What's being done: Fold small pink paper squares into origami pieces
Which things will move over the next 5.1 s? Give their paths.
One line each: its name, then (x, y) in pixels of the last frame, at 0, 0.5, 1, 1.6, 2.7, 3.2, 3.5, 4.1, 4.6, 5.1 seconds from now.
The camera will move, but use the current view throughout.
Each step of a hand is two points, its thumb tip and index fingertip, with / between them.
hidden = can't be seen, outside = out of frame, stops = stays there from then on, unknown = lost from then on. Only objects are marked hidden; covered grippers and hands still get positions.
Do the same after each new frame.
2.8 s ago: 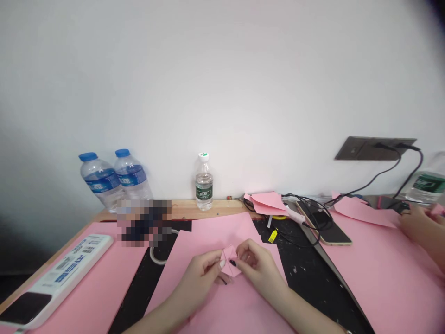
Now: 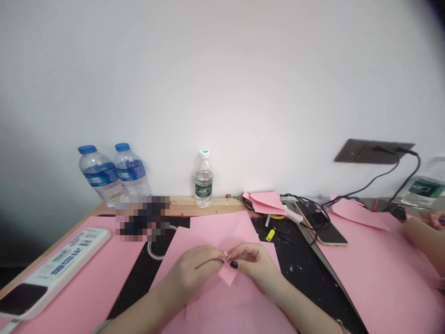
small folded pink origami paper: (227, 271) (231, 261) (226, 254) (223, 257) (222, 248) (221, 243) (226, 246) (227, 249) (228, 253) (229, 256)
left hand: (219, 266)/(228, 265) (220, 257)/(221, 233) (229, 257)/(234, 256) (225, 250)/(230, 252) (225, 254)/(228, 247) (222, 248)/(229, 239) (228, 251)/(232, 241) (233, 255)/(231, 244) (236, 261)/(238, 246) (239, 264)/(239, 259)
right hand: (229, 265)/(230, 259) (234, 249)/(237, 244) (233, 260)/(231, 242) (236, 253)/(232, 256) (232, 250)/(232, 256) (237, 249)/(236, 242) (242, 245)/(236, 244) (236, 242)/(234, 242) (234, 241)/(235, 243) (232, 244)/(233, 243)

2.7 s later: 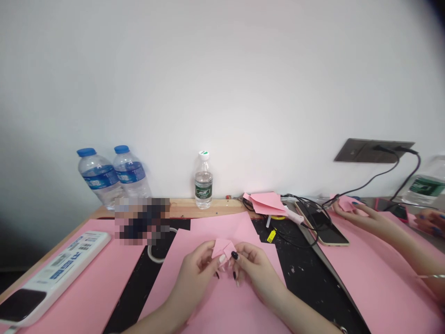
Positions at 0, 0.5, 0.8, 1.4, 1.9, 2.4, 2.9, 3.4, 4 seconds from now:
small folded pink origami paper: (223, 250) (222, 245) (226, 247) (228, 250) (229, 255) (230, 258) (228, 256) (225, 251) (225, 256)
left hand: (226, 256)/(229, 249) (223, 250)/(229, 241) (228, 253)/(233, 243) (234, 257)/(232, 246) (237, 264)/(239, 248) (240, 266)/(240, 261) (233, 258)/(237, 249) (230, 254)/(232, 253) (233, 261)/(233, 259)
right hand: (233, 252)/(232, 258) (237, 251)/(237, 244) (243, 247)/(236, 245) (237, 244)/(235, 243) (235, 243)/(236, 244) (233, 246)/(234, 245) (234, 248)/(236, 245) (233, 256)/(229, 261) (233, 248)/(240, 257)

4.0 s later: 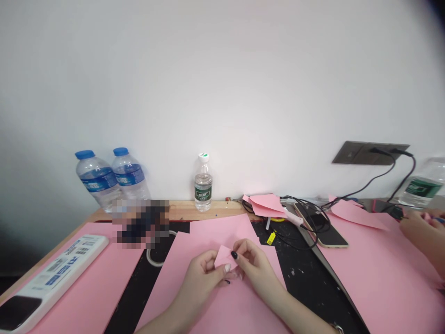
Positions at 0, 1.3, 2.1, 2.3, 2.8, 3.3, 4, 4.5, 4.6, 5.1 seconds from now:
left hand: (233, 264)/(233, 262) (230, 261)/(231, 264) (225, 255)/(225, 259) (225, 254)/(224, 257) (225, 254)/(226, 255) (233, 266)/(227, 251) (226, 266)/(225, 239) (224, 264)/(227, 262) (224, 264)/(226, 267) (224, 265)/(226, 258)
right hand: (233, 250)/(240, 260) (237, 249)/(240, 256) (234, 265)/(235, 270) (234, 265)/(232, 271) (233, 262)/(241, 272) (243, 259)/(230, 257) (233, 255)/(235, 252) (231, 256)/(238, 262) (230, 259)/(238, 268) (231, 263)/(238, 273)

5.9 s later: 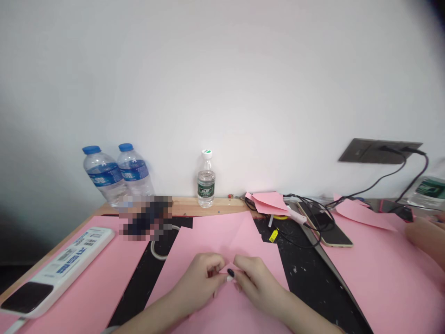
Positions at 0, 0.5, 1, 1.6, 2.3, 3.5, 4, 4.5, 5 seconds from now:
small folded pink origami paper: (228, 270) (230, 274) (231, 257) (229, 254) (227, 259) (225, 258) (228, 263) stops
left hand: (226, 275)/(212, 277) (236, 281)/(215, 284) (233, 266)/(226, 273) (232, 259)/(230, 267) (231, 263)/(231, 271) (226, 253)/(222, 268) (229, 262)/(227, 268) (231, 260)/(233, 262) (231, 264)/(229, 270)
right hand: (235, 271)/(244, 281) (232, 274)/(245, 285) (230, 257)/(245, 267) (237, 250)/(248, 265) (232, 256)/(241, 270) (236, 249)/(239, 262) stops

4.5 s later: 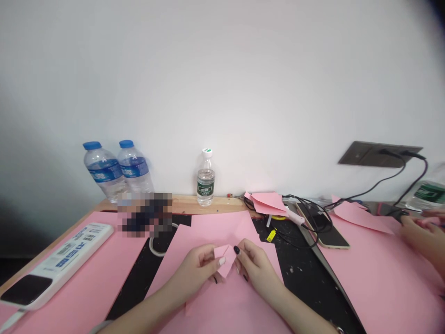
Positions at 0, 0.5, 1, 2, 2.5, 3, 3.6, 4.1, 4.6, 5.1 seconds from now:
left hand: (228, 259)/(230, 261) (229, 262)/(227, 268) (227, 258)/(222, 266) (218, 248)/(214, 260) (220, 256)/(218, 266) (224, 255)/(222, 265) (218, 247)/(222, 262) (224, 257)/(222, 268) (229, 259)/(232, 267) (229, 256)/(228, 257)
right hand: (236, 245)/(241, 262) (236, 247)/(239, 260) (232, 259)/(240, 272) (233, 257)/(237, 270) (238, 253)/(238, 258) (235, 251)/(240, 259) (236, 244)/(241, 254) (234, 246)/(238, 254) (233, 250)/(235, 257) (231, 255)/(236, 256)

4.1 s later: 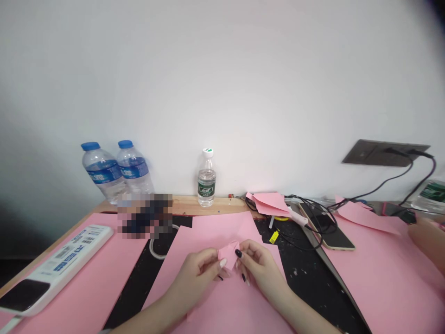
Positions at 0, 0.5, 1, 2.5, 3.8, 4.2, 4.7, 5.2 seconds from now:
small folded pink origami paper: (229, 256) (231, 262) (225, 261) (228, 268) (229, 262) (228, 264) (227, 266) (226, 269)
left hand: (225, 259)/(224, 271) (231, 262)/(234, 270) (230, 259)/(230, 259) (235, 271)/(237, 282) (233, 261)/(236, 267) (234, 264)/(233, 272) (236, 267)/(233, 273) (235, 269)/(235, 277)
right hand: (236, 248)/(240, 257) (235, 253)/(237, 260) (233, 258)/(238, 258) (231, 267)/(227, 268) (238, 250)/(246, 265) (238, 251)/(244, 265) (237, 254)/(242, 268) (240, 260)/(234, 262)

